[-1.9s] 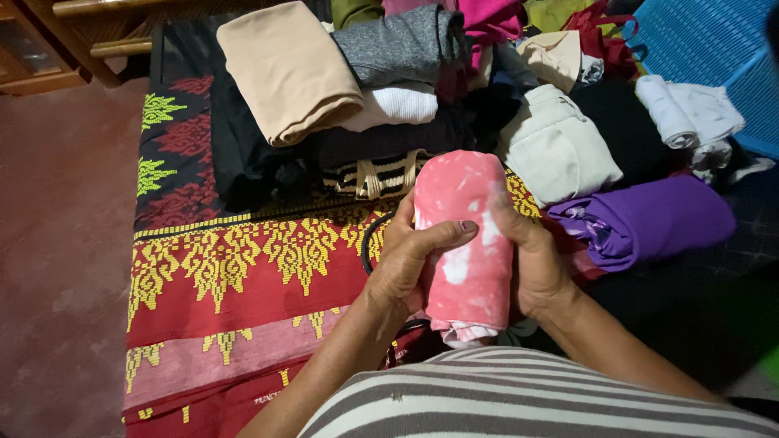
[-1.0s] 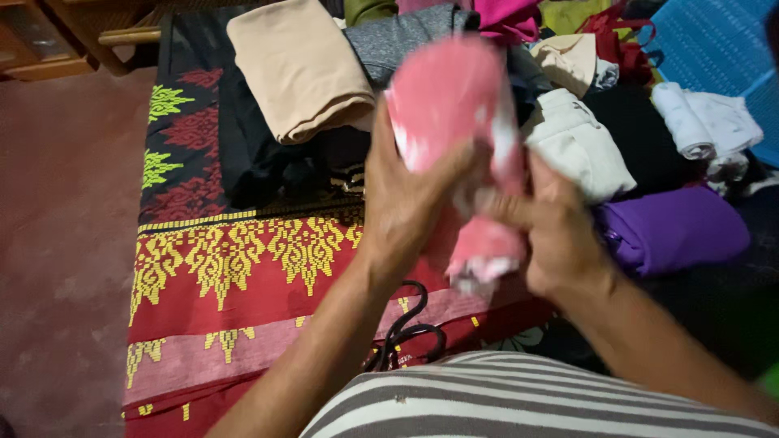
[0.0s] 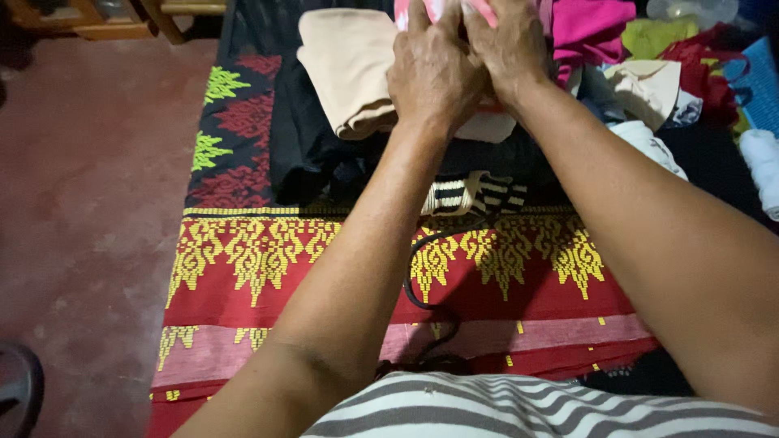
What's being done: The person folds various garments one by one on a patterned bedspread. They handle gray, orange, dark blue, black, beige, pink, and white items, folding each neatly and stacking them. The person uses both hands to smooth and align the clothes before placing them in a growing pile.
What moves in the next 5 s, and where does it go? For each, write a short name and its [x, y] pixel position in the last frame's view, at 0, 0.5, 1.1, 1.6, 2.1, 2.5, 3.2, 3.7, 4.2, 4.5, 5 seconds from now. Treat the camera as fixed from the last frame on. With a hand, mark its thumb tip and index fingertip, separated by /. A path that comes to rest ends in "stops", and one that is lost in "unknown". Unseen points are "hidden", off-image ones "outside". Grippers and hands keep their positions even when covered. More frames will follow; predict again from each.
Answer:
pink and white tie-dye garment: [448, 15] [464, 11] [475, 26] stops
off-white buttoned shorts: [645, 146] [645, 146] [645, 146] [645, 146] [625, 155] [599, 168] [644, 229] [556, 265] [532, 266] [566, 263] [558, 275]
left hand: [473, 35]/[456, 7] [456, 13]/outside [639, 246]/[661, 210] [587, 241]/[600, 209] [582, 196]/[570, 172] [560, 190]/[538, 185] [607, 211]/[605, 189] [488, 145]/[516, 179] [497, 186]/[510, 178] [510, 170]/[523, 176] [579, 297]/[568, 227]
right hand: [463, 11]/outside [573, 167]/[580, 130] [718, 215]/[732, 197] outside [614, 193]/[634, 176] [564, 241]/[564, 218] [654, 225]/[661, 207] [499, 287]/[505, 255] [561, 265]/[575, 238] [612, 274]/[636, 225] [590, 292]/[627, 257]

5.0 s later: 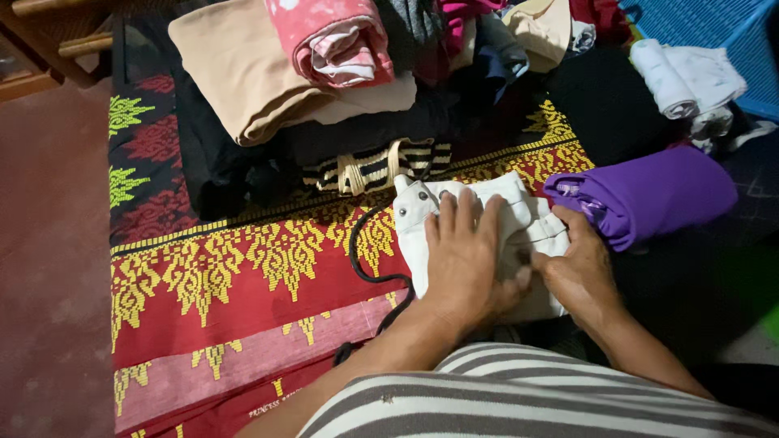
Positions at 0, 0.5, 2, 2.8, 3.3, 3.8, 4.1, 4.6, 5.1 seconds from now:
off-white buttoned shorts: [484, 246] [480, 256] [454, 277] [484, 276] [482, 277] [476, 282] [483, 281] [485, 266] [463, 252]
black cord: [363, 273] [363, 273] hidden [407, 224] [424, 271] [433, 314] [427, 323] stops
left hand: [511, 261]/[484, 197] [442, 243]/[440, 190] [390, 275]/[369, 243] [463, 291]/[443, 222] [404, 268]/[415, 189] [419, 310]/[448, 258] [407, 312]/[454, 260] [438, 272]/[453, 260] [449, 278]/[452, 259]
right hand: [529, 253]/[555, 210] [526, 255]/[546, 214] [420, 297]/[386, 233] [462, 225]/[453, 203] [446, 254]/[427, 202] [439, 270]/[409, 215] [456, 277]/[428, 209] [463, 275]/[453, 192] [468, 312]/[462, 273]

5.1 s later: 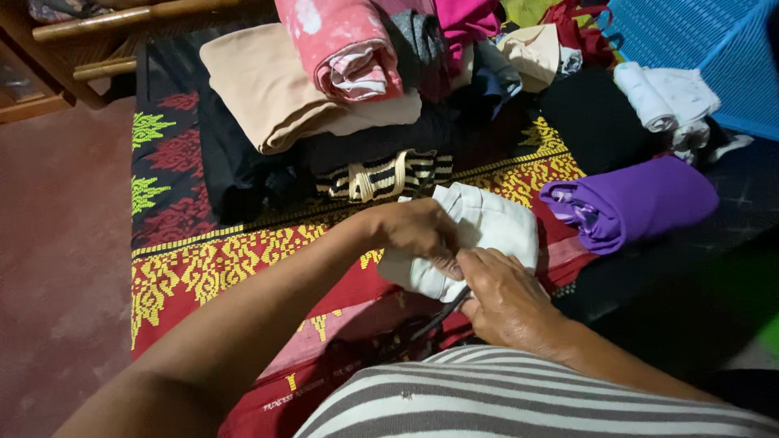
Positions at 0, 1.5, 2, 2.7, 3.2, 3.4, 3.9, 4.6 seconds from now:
off-white buttoned shorts: [469, 240] [483, 239] [480, 231] [468, 232] [469, 239] [466, 240] [474, 194] [410, 32]
black cord: [436, 319] [428, 273] [430, 256] [401, 268] [401, 286] [389, 300] [395, 313] [397, 228]
left hand: [453, 271]/[456, 256] [452, 219]/[452, 197] [448, 192]/[436, 166] [410, 166]/[409, 158] [498, 259]/[510, 162] [496, 260]/[509, 177] [487, 157]/[488, 143] outside
right hand: [471, 304]/[466, 267] [525, 236]/[519, 219] [524, 209]/[526, 212] [511, 224]/[530, 220] [518, 216]/[530, 206] [507, 210]/[519, 198] [517, 162]/[548, 112] [424, 4]/outside

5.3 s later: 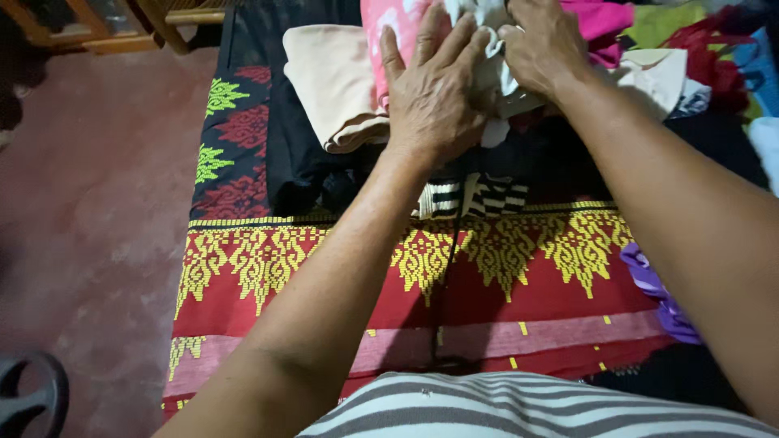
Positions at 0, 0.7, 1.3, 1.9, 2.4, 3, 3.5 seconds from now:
off-white buttoned shorts: [489, 51] [543, 26] stops
rolled purple garment: [660, 294] [660, 294] [660, 294] [745, 264] [639, 252] [615, 268] [607, 277]
black cord: [450, 262] [500, 259] stops
left hand: [486, 107]/[483, 30] [564, 136]/[586, 59] [602, 302]/[616, 263] [610, 309]/[613, 275] [572, 237]/[586, 256] [565, 247]/[559, 246] [565, 259]/[565, 231]
right hand: [507, 28]/[511, 8] [612, 257]/[617, 222] [662, 304]/[724, 249] [741, 269]/[768, 241] [599, 264]/[607, 226] [648, 255]/[634, 226] [646, 267]/[640, 233]

